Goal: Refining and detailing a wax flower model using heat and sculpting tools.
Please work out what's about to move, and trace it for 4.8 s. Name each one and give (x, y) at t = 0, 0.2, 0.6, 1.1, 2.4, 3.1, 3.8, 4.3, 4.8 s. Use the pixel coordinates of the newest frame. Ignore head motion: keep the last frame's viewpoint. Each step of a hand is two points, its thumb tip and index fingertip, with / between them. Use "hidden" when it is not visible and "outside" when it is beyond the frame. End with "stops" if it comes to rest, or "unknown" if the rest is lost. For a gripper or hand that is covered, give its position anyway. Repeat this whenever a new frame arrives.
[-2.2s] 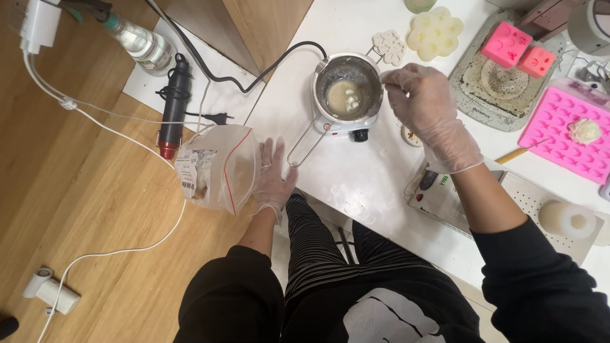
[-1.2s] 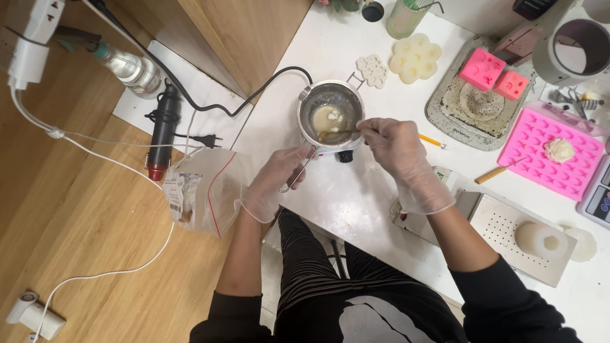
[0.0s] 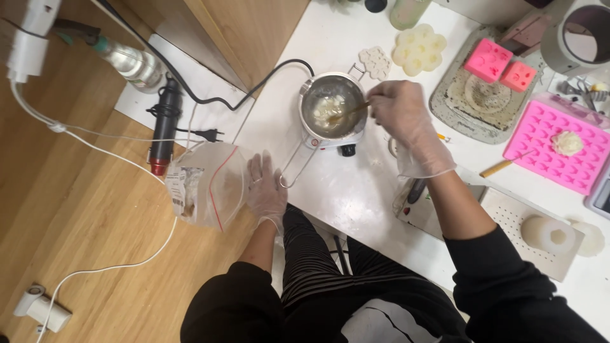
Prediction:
thin metal stirring spoon: (349, 112) (347, 113) (356, 98) (343, 98) (364, 118) stops
left hand: (280, 173)/(265, 153) (281, 172)/(266, 152) (282, 172)/(267, 152) (282, 171)/(267, 152) (301, 233)/(286, 216) (328, 233)/(333, 215) (360, 226)/(359, 210) (403, 197)/(404, 182) (505, 178)/(527, 160)
right hand: (372, 99)/(365, 99) (368, 102)/(360, 101) (370, 96)/(365, 90) (367, 95)/(360, 91) (499, 284)/(512, 270) (541, 142)/(592, 133) (549, 146)/(597, 127) (550, 144)/(576, 139) (543, 148)/(580, 141)

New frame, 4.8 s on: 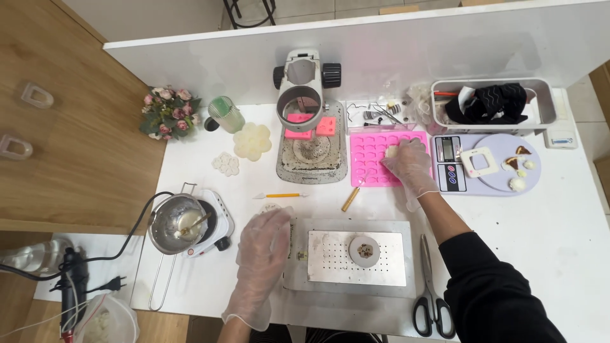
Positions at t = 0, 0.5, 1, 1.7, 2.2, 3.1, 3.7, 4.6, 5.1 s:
white wax flower: (393, 152) (392, 153) (402, 156) (402, 138) (312, 200) (216, 267) (304, 220) (313, 183) (311, 181)
left hand: (284, 229)/(286, 211) (277, 236)/(277, 223) (272, 242)/(272, 227) (271, 246)/(274, 236) (251, 254)/(256, 243) (187, 269)/(214, 241) (268, 214)/(297, 197) (282, 176)/(314, 163) (275, 178)/(309, 163)
right hand: (381, 162)/(403, 144) (384, 159)/(398, 137) (397, 156)/(401, 145) (410, 135)/(407, 124) (319, 198)/(310, 180) (213, 274)/(214, 244) (302, 225)/(308, 192) (326, 190)/(335, 167) (331, 186)/(339, 162)

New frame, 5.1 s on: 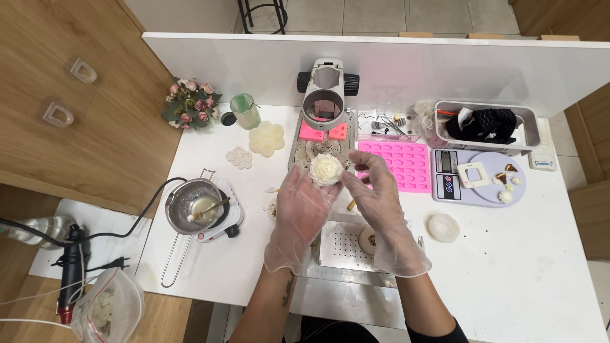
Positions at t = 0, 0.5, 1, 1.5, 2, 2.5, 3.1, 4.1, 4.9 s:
white wax flower: (326, 170) (324, 163) (325, 168) (333, 207) (308, 200) (274, 191) (309, 173) (344, 188) (345, 190)
wooden-handled needle tool: (352, 204) (352, 204) (352, 204) (352, 204) (352, 204) (352, 197) (450, 149) (458, 245) (446, 254)
left hand: (294, 163)/(325, 154) (289, 161)/(321, 147) (295, 166)/(321, 147) (284, 202)/(328, 184) (257, 198)/(310, 172) (242, 183)/(269, 164) (274, 153)/(314, 131) (300, 164)/(344, 135) (302, 165)/(344, 138)
right hand: (344, 175)/(352, 156) (333, 184)/(328, 146) (368, 179)/(358, 143) (477, 176)/(454, 152) (427, 164)/(424, 153) (363, 186)/(359, 186) (453, 132)/(454, 140) (447, 224)/(435, 206) (426, 233)/(425, 215)

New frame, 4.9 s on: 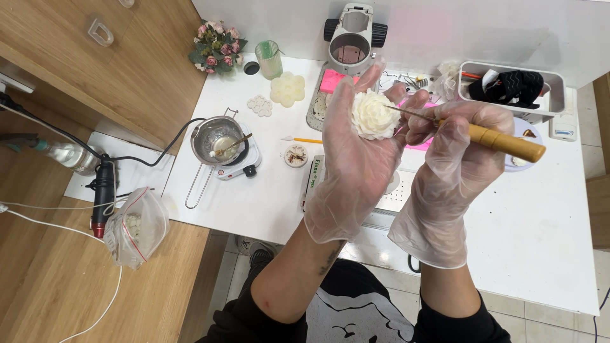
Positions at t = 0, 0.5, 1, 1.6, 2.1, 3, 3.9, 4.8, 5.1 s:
white wax flower: (375, 115) (374, 116) (348, 107) (346, 107) (357, 112) stops
wooden-handled needle tool: (474, 133) (474, 135) (478, 155) (451, 153) (478, 120) (450, 98) (451, 103) (449, 101) (444, 102)
left hand: (338, 84)/(379, 66) (337, 85)/(379, 69) (313, 83)/(352, 54) (310, 81)/(349, 56) (319, 86)/(360, 68) (330, 85)/(370, 66) stops
right hand: (455, 127)/(452, 126) (458, 132)/(453, 132) (459, 144)/(459, 148) (442, 143)/(438, 146) (473, 115)/(445, 127) (440, 104)/(425, 111) stops

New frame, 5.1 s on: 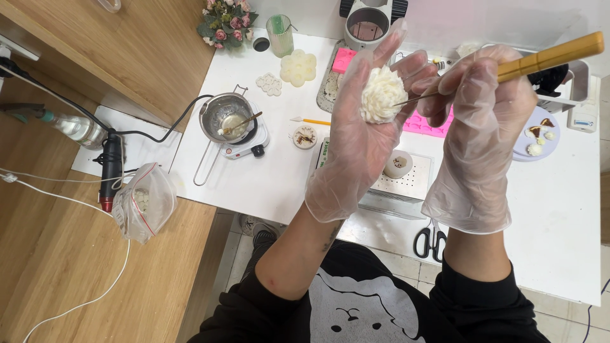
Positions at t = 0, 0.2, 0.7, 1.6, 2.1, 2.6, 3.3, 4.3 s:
white wax flower: (382, 94) (382, 94) (345, 87) (358, 94) stops
wooden-handled needle tool: (503, 71) (511, 70) (440, 135) (483, 73) (481, 116) (477, 117) (476, 110) (476, 109)
left hand: (353, 59)/(395, 40) (354, 60)/(396, 40) (308, 60)/(354, 39) (327, 63)/(371, 52) (324, 64)/(369, 60) stops
right hand: (483, 82)/(457, 90) (494, 74)/(462, 90) (409, 135)/(412, 134) (455, 85)/(437, 89) (449, 117)/(446, 113) (443, 117)/(442, 119) (443, 114)/(437, 111) (446, 110)/(433, 109)

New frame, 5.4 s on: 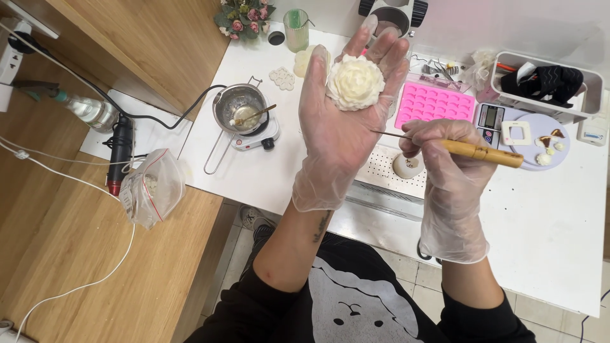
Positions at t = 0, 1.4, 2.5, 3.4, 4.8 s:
white wax flower: (355, 83) (176, 233) (181, 220) (185, 228) outside
wooden-handled needle tool: (457, 148) (177, 216) (196, 197) (198, 207) outside
left hand: (319, 57)/(366, 37) (125, 220)/(174, 181) (157, 239)/(186, 206) (97, 305)/(167, 271) outside/(28, 281)
right hand: (429, 141)/(428, 137) (198, 264)/(140, 220) (188, 241)/(176, 178) (195, 229)/(175, 202) outside/(66, 342)

